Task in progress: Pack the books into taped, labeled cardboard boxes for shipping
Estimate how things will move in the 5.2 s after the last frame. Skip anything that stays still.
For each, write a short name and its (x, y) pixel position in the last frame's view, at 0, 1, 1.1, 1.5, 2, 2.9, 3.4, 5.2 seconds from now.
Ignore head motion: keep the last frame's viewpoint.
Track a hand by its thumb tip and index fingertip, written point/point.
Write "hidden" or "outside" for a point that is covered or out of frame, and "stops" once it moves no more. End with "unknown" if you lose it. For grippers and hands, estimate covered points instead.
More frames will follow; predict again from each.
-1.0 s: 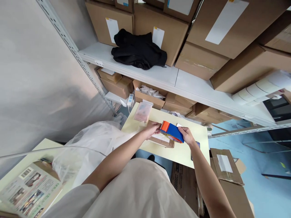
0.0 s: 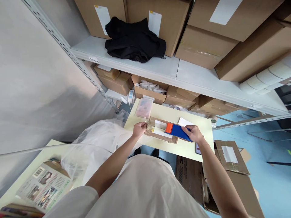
small cardboard box with white label: (161, 131) (164, 132) (165, 130) (170, 128) (166, 126) (164, 130) (169, 135) (166, 133)
blue and orange tape dispenser: (178, 131) (178, 131) (181, 132) (190, 134) (193, 136) (186, 139) (187, 137) (188, 136)
left hand: (147, 125)/(148, 126) (154, 137)/(161, 118) (153, 136)/(160, 118) (157, 138)/(164, 118) (173, 141)/(180, 125) (174, 143)/(177, 131) (164, 137)/(165, 121) (153, 124)/(151, 121)
right hand: (182, 127)/(189, 135) (182, 127)/(189, 135) (186, 129)/(193, 136) (194, 131)/(199, 138) (198, 134)/(202, 141) (189, 138)/(191, 143) (185, 143)/(184, 141) (177, 131)/(177, 129)

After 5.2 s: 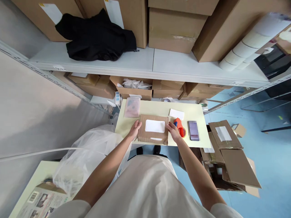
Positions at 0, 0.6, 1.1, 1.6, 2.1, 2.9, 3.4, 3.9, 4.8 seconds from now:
pink book in foam wrap: (133, 107) (133, 107) (133, 107) (133, 107) (133, 107) (133, 107) (132, 107) (140, 111) (158, 121)
left hand: (141, 122)/(140, 119) (138, 143)/(140, 130) (138, 122)/(138, 117) (147, 127)/(148, 127) (144, 142)/(146, 119) (148, 134)/(141, 118) (132, 117)/(131, 114) unknown
right hand: (167, 124)/(167, 122) (165, 146)/(168, 135) (176, 124)/(176, 120) (170, 129)/(167, 128) (165, 142)/(164, 120) (164, 133)/(172, 119) (161, 135)/(171, 122) (161, 136)/(172, 122) (161, 133)/(174, 120)

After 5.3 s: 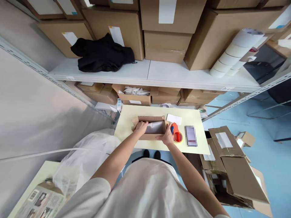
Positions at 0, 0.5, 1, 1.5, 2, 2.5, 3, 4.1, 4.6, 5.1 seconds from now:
blue and orange tape dispenser: (176, 133) (176, 133) (176, 133) (176, 133) (176, 133) (175, 131) (159, 125) (159, 127) (164, 129) (165, 129)
left hand: (145, 127)/(149, 125) (140, 137)/(131, 121) (139, 134)/(142, 125) (138, 130)/(139, 120) (147, 136)/(148, 124) (147, 136)/(149, 126) (146, 138)/(149, 128) (151, 123)/(152, 124) (136, 122)/(135, 125) (139, 126)/(139, 124)
right hand: (158, 135)/(171, 123) (172, 129)/(175, 122) (164, 142)/(161, 129) (162, 131)/(164, 119) (164, 132)/(164, 127) (173, 136)/(174, 134) (165, 119)/(167, 127) (164, 121)/(167, 128) (168, 124)/(174, 131) (168, 124)/(174, 131)

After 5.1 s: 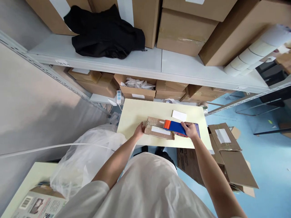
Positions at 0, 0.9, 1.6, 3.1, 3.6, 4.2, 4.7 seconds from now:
small cardboard box with white label: (160, 129) (155, 122) (157, 121) (154, 123) (153, 124) (156, 128) (157, 125)
blue and orange tape dispenser: (176, 127) (185, 125) (182, 126) (182, 130) stops
left hand: (146, 123)/(146, 120) (146, 131)/(151, 114) (167, 133)/(170, 121) (146, 129)/(140, 118) (144, 129)/(140, 118) (145, 132)/(144, 122) (146, 123)/(144, 118)
right hand: (181, 122)/(186, 129) (187, 123)/(193, 128) (184, 124)/(188, 129) (160, 133)/(168, 119) (161, 133)/(162, 123) (164, 137)/(165, 128) (169, 124)/(167, 125)

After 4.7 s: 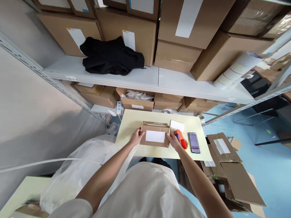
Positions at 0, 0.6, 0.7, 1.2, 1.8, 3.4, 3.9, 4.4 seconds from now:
small cardboard box with white label: (155, 135) (157, 125) (158, 125) (163, 128) (166, 132) hidden (158, 127) (157, 130)
blue and orange tape dispenser: (181, 139) (181, 137) (180, 138) (181, 139) (187, 141) (168, 149) (168, 130) (169, 130)
left hand: (144, 133)/(143, 128) (156, 125)/(152, 117) (163, 126)/(161, 118) (171, 129)/(169, 124) (184, 133)/(180, 134) unknown
right hand: (167, 134)/(166, 135) (175, 141)/(176, 138) (175, 144)/(177, 142) (185, 145)/(185, 147) (190, 145)/(188, 150) (170, 146)/(166, 146) (173, 125)/(170, 128) (171, 135)/(169, 127)

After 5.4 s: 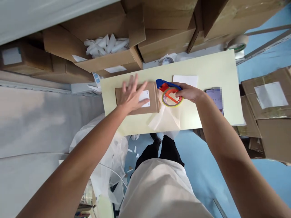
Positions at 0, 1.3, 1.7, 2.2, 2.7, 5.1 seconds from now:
small cardboard box with white label: (137, 99) (134, 106) (134, 106) (131, 109) (134, 107) (134, 101)
blue and orange tape dispenser: (170, 93) (171, 90) (172, 97) (167, 109) (163, 121) (202, 93)
scrap of white foam wrap: (165, 121) (190, 142) (200, 156) hidden hidden hidden
left hand: (148, 101)/(145, 80) (166, 105)/(169, 76) (166, 108)/(174, 81) (147, 120)/(150, 94) (152, 108)/(142, 83) (133, 108)/(127, 95)
right hand: (175, 97)/(168, 87) (189, 134)/(186, 133) (171, 96)/(175, 82) (173, 117)/(171, 103) (163, 129)/(168, 117) (233, 118)/(248, 71)

